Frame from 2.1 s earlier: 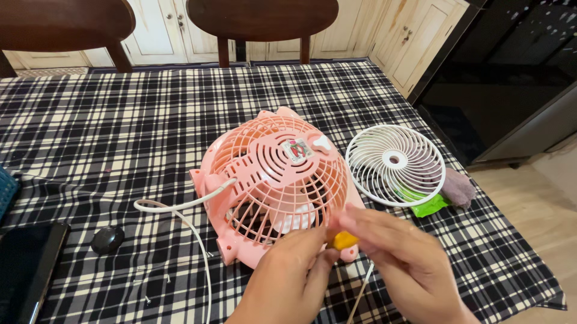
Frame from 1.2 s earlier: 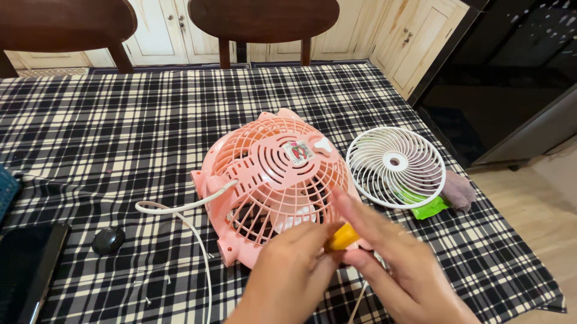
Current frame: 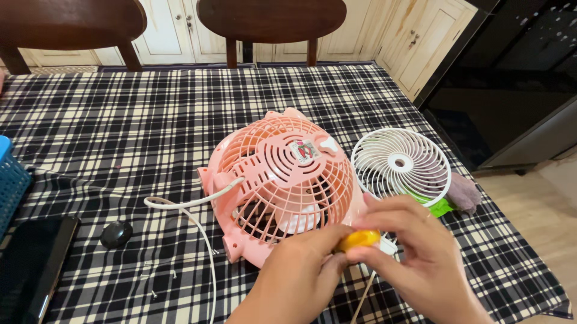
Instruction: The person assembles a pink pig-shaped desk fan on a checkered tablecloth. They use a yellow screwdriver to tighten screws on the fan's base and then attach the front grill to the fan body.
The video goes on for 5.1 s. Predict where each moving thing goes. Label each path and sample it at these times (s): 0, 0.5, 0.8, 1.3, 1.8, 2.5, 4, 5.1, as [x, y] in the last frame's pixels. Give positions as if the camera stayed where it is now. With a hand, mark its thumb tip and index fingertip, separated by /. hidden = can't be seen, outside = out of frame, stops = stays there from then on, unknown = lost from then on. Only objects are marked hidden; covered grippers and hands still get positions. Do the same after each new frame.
yellow screwdriver: [357, 240] [356, 233] [344, 229] [358, 226] [332, 232] [349, 233] [329, 226] [337, 229]
left hand: [344, 259]/[350, 239] [344, 252]/[343, 240] [340, 252]/[338, 227] [341, 258]/[344, 241] [253, 253]/[249, 228] [287, 271]/[277, 241] [328, 247]/[321, 228] [327, 255]/[326, 230]
right hand: [360, 252]/[354, 221] [373, 243]/[362, 209] [362, 240]/[349, 209] [355, 241]/[359, 211] [341, 239]/[350, 206] [353, 235]/[361, 205] [349, 237]/[332, 200] [346, 248]/[340, 212]

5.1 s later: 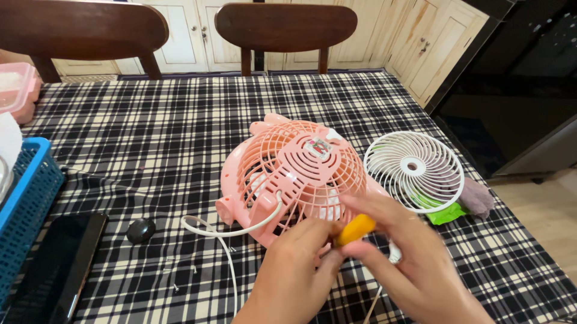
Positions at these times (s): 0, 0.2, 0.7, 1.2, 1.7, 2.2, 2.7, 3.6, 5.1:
yellow screwdriver: [352, 231] [348, 236] [355, 234] [351, 238] [357, 239] [350, 236] [343, 243] [383, 229] [381, 215]
left hand: [342, 257]/[340, 233] [349, 258]/[343, 232] [353, 258]/[341, 233] [348, 266]/[345, 236] [348, 265]/[341, 244] [346, 258]/[338, 239] [282, 254]/[291, 239] [323, 295]/[330, 253] [342, 258]/[353, 229]
right hand: [360, 250]/[355, 215] [357, 235]/[352, 206] [350, 243]/[352, 208] [359, 248]/[347, 216] [351, 253]/[350, 209] [360, 252]/[355, 214] [361, 253]/[346, 224] [391, 226]/[399, 190] [398, 211]/[383, 179]

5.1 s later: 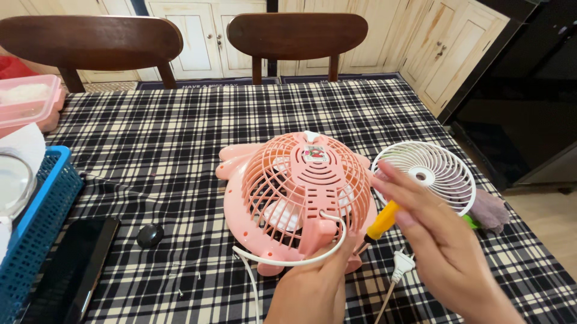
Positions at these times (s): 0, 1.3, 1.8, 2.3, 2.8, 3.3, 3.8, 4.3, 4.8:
yellow screwdriver: [380, 223] [376, 239] [385, 228] [385, 215] [376, 218] [381, 218] [380, 219] [379, 231] [403, 213]
right hand: [398, 219]/[382, 186] [386, 225]/[379, 193] [385, 234]/[384, 204] [390, 218]/[388, 181] [386, 225]/[378, 186] [388, 224]/[382, 185] [379, 225]/[380, 191] [368, 234]/[366, 192] [406, 213]/[413, 174]

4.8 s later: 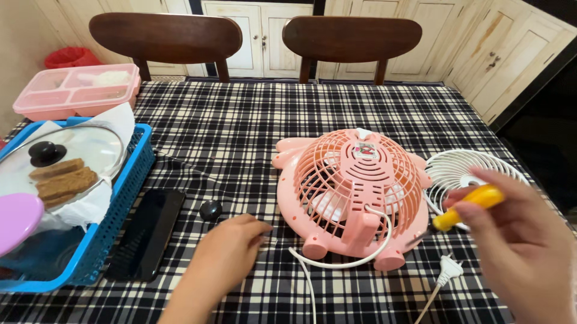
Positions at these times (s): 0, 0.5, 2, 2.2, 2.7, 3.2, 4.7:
yellow screwdriver: [462, 210] [483, 245] [381, 228] [392, 224] [426, 214] [417, 226] [453, 241]
left hand: [261, 236]/[267, 230] [281, 216]/[280, 216] [280, 233]/[287, 218] [257, 261]/[254, 254] [251, 260]/[258, 246] [324, 237]/[325, 224] [236, 273]/[238, 259]
right hand: [466, 209]/[475, 174] [487, 234]/[509, 196] [388, 247]/[372, 207] [401, 244]/[385, 208] [429, 230]/[419, 202] [419, 238]/[409, 210] [445, 247]/[437, 215]

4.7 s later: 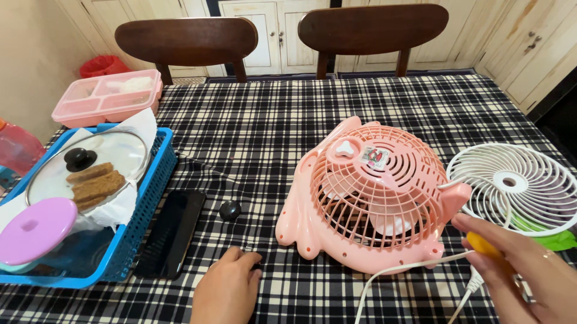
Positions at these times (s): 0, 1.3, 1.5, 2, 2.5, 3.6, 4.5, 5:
yellow screwdriver: [485, 248] [478, 261] [472, 261] [402, 232] [355, 227] [358, 228] [378, 228] [371, 232]
left hand: [256, 274]/[257, 260] [307, 251]/[306, 249] [302, 250]/[304, 246] [256, 242]/[259, 228] [269, 224]/[274, 198] [244, 259]/[251, 249] [286, 241]/[284, 221] [283, 249]/[284, 238]
right hand: [476, 254]/[467, 220] [470, 266]/[459, 229] [464, 268]/[454, 230] [407, 231]/[401, 198] [360, 226]/[357, 194] [361, 227]/[359, 196] [383, 230]/[384, 195] [377, 236]/[379, 203]

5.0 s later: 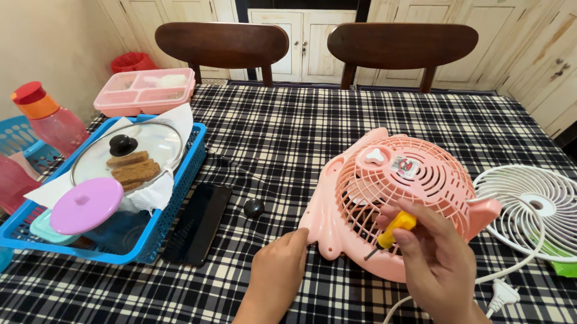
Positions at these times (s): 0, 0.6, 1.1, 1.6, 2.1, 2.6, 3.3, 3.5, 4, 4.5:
yellow screwdriver: [393, 231] [380, 238] [375, 233] [384, 235] [375, 242] [370, 242] [376, 236] [382, 236] [378, 238] [380, 241]
left hand: [303, 244]/[304, 234] [300, 241]/[302, 230] [374, 249]/[372, 225] [373, 263]/[373, 238] [375, 258]/[381, 245] [371, 260]/[361, 252] [373, 253]/[376, 230] [370, 257]/[376, 226] [366, 277]/[369, 236] [361, 255]/[363, 249]
right hand: [399, 235]/[403, 204] [383, 236]/[374, 208] [395, 240]/[372, 212] [385, 238]/[374, 208] [383, 254]/[365, 220] [372, 253]/[363, 227] [380, 247]/[369, 219] [377, 246]/[371, 218] [390, 245]/[374, 223] [393, 246]/[382, 221]

